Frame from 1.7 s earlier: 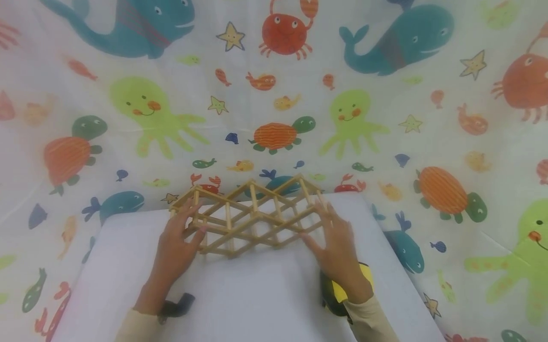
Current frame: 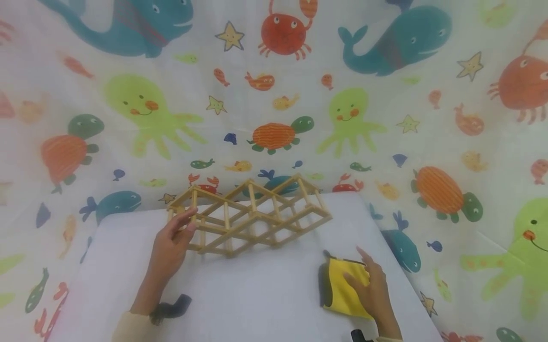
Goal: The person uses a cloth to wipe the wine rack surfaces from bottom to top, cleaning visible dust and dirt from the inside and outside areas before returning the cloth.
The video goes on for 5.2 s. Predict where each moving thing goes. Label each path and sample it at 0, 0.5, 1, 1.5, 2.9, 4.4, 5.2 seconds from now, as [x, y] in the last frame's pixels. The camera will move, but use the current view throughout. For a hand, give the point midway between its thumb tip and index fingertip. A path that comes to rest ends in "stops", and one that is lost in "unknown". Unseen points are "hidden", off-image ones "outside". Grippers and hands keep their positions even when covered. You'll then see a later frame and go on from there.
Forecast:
yellow cloth with dark trim: [345, 287] [345, 287] [346, 287] [346, 287] [343, 290] [353, 251] [353, 223]
right hand: [348, 261] [351, 271] [352, 275] [351, 277] [345, 281] [357, 240] [358, 213]

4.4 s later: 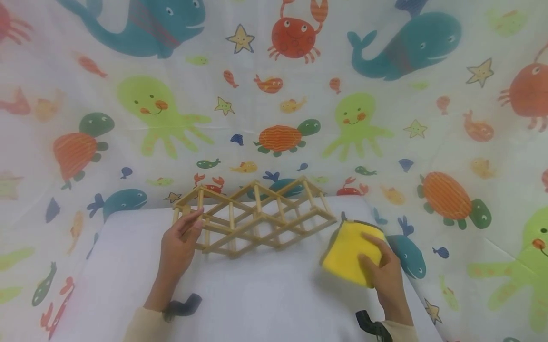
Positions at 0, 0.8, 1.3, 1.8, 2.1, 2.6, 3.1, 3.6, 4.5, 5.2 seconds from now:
yellow cloth with dark trim: [352, 253] [353, 226] [355, 214] [356, 202] [357, 196] [355, 187] [348, 183] [338, 179] [325, 178] [322, 183]
right hand: [358, 242] [359, 216] [362, 205] [362, 194] [362, 189] [358, 181] [349, 177] [336, 175] [319, 174] [319, 182]

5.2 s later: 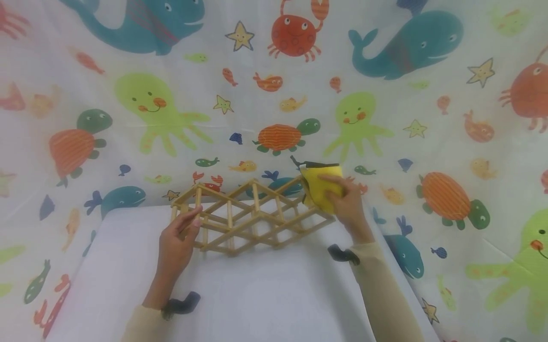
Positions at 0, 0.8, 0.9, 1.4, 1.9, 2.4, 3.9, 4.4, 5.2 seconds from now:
yellow cloth with dark trim: [323, 185] [325, 202] [327, 204] [333, 204] [335, 210] [333, 215] [334, 225] [361, 222] [330, 230]
right hand: [319, 184] [322, 206] [325, 207] [330, 208] [332, 212] [326, 213] [334, 220] [369, 222] [324, 227]

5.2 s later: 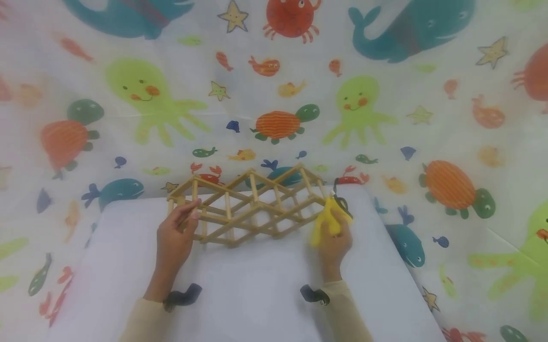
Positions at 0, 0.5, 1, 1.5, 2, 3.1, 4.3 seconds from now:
yellow cloth with dark trim: [330, 219] [305, 234] [336, 222] [303, 233] [291, 233] [316, 227] [297, 217]
right hand: [324, 217] [297, 231] [332, 218] [297, 229] [291, 225] [321, 220] [292, 214]

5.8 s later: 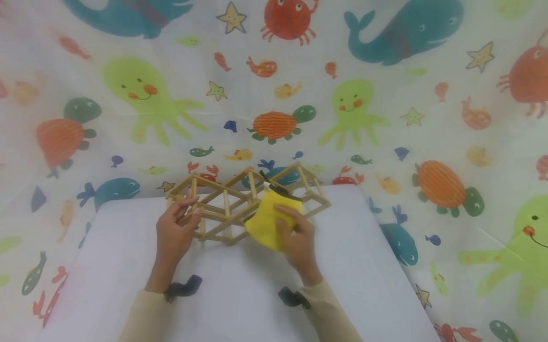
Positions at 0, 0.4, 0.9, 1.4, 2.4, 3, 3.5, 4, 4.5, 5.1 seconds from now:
yellow cloth with dark trim: [272, 218] [270, 218] [298, 224] [296, 222] [259, 245] [259, 240] [257, 236] [260, 221] [250, 230] [253, 227]
right hand: [272, 216] [268, 215] [304, 220] [291, 222] [252, 242] [254, 239] [260, 231] [254, 220] [238, 234] [244, 226]

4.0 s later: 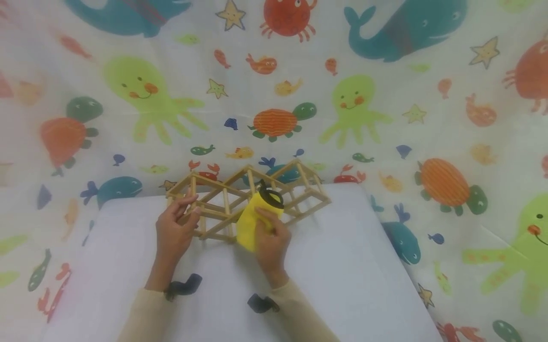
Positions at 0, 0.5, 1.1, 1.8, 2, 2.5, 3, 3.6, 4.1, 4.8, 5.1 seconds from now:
yellow cloth with dark trim: [259, 219] [249, 227] [251, 224] [241, 234] [245, 239] [255, 242] [255, 242] [247, 226] [221, 223] [215, 228] [211, 232]
left hand: [192, 202] [192, 202] [192, 202] [195, 199] [194, 199] [178, 198] [158, 222] [183, 182] [196, 179] stops
right hand: [252, 217] [236, 231] [242, 223] [235, 233] [242, 234] [254, 234] [254, 237] [246, 223] [215, 219] [210, 223] [207, 225]

